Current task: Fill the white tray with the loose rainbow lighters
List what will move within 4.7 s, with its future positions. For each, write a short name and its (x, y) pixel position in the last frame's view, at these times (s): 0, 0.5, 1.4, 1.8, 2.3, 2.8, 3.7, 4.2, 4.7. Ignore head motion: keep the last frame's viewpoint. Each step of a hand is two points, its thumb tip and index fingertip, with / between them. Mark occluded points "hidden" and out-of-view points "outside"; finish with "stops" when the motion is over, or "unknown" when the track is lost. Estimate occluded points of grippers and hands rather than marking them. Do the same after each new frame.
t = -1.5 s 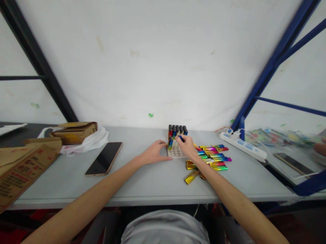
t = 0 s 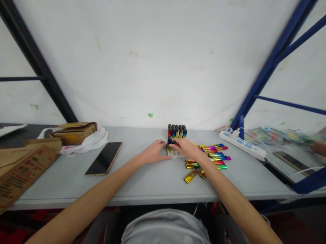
blue and gold lighter: (172, 144) (164, 141) stops
blue and gold lighter: hidden hidden (207, 147) (204, 138) (181, 132) (182, 137) (177, 137) (170, 144) (167, 145)
right hand: (168, 145)/(173, 148) (188, 137)/(189, 137) (201, 148)/(201, 147) (204, 131)/(202, 135) (178, 126)/(179, 133) (177, 135)/(182, 142) (171, 136)/(175, 141) (167, 144)/(171, 149) (165, 150)/(170, 150)

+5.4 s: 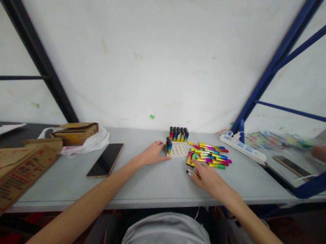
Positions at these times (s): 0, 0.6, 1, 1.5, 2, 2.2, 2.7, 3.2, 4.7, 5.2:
white lighter tray: (178, 150) (178, 150) (178, 150) (178, 150) (178, 150) (178, 150) (178, 150) (176, 152) (178, 157) (179, 157)
silver and gold lighter: (193, 174) (182, 137) (185, 140) (185, 140) (180, 143) (176, 150) (171, 150) (170, 151) (168, 154) (168, 154)
red and gold lighter: (194, 145) (194, 145) (194, 145) (194, 145) (194, 145) (194, 145) (194, 145) (194, 145) (188, 138) (184, 139)
right hand: (192, 176)/(190, 166) (178, 133)/(184, 141) (182, 139)/(187, 145) (181, 139)/(187, 146) (176, 140)/(178, 146) (171, 145)/(176, 151) (171, 150)/(173, 152) (168, 153)/(171, 153) (185, 135)/(186, 139) (180, 136)/(184, 145)

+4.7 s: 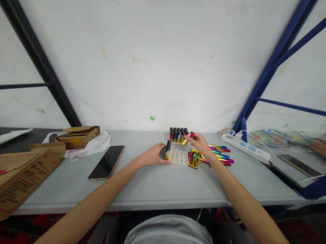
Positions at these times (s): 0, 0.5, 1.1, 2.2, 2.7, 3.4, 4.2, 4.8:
red and gold lighter: (188, 138) (184, 139) (185, 142) (175, 146) stops
gold lighter: hidden (205, 145) (205, 145) (205, 145) (202, 140) (198, 134) (185, 143) (185, 143)
right hand: (185, 135)/(187, 139) (180, 136)/(184, 145) (179, 140)/(186, 147) (173, 147)/(176, 150) (197, 140)/(195, 141) (197, 134)/(196, 135) (184, 133)/(186, 147) (185, 135)/(188, 146)

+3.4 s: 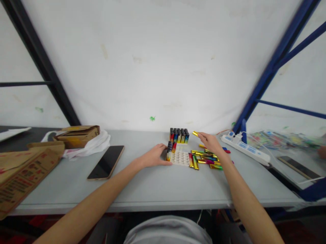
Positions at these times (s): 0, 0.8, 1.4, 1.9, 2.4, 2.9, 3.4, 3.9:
gold lighter: (198, 135) (185, 143) (185, 144) (184, 144) (180, 148) (175, 150) stops
right hand: (197, 134)/(195, 136) (184, 134)/(186, 147) (184, 135)/(188, 147) (183, 136)/(185, 148) (177, 141)/(178, 144) (174, 148)/(176, 148) (174, 148)/(178, 150) (195, 140)/(195, 140)

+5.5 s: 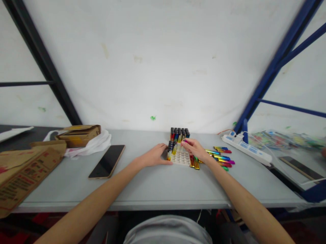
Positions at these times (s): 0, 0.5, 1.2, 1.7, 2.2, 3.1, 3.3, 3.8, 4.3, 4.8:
magenta and gold lighter: (186, 142) (188, 144) (186, 143) (179, 148) (176, 149) stops
blue and gold lighter: hidden (212, 152) (212, 152) (212, 152) (212, 152) (212, 152) (213, 153) (208, 150) (196, 138) (190, 141)
right hand: (181, 142)/(183, 148) (181, 143)/(187, 150) (180, 141)/(183, 148) (176, 146)/(181, 153) (173, 151)/(176, 152) (203, 145)/(205, 147) (207, 150)/(207, 151) (209, 155)/(208, 152) (192, 138)/(192, 139) (189, 135)/(187, 139)

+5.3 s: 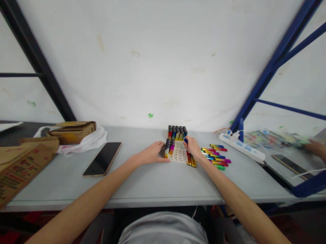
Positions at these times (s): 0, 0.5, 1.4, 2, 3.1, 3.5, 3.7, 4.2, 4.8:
blue and gold lighter: (186, 141) (185, 143) (174, 150) (171, 152) stops
right hand: (183, 134)/(183, 145) (182, 135)/(185, 146) (172, 147)/(179, 148) (183, 139)/(187, 146) (185, 134)/(186, 141) (183, 134)/(184, 141) (181, 135)/(187, 145) (178, 140)/(185, 147) (176, 141)/(179, 146)

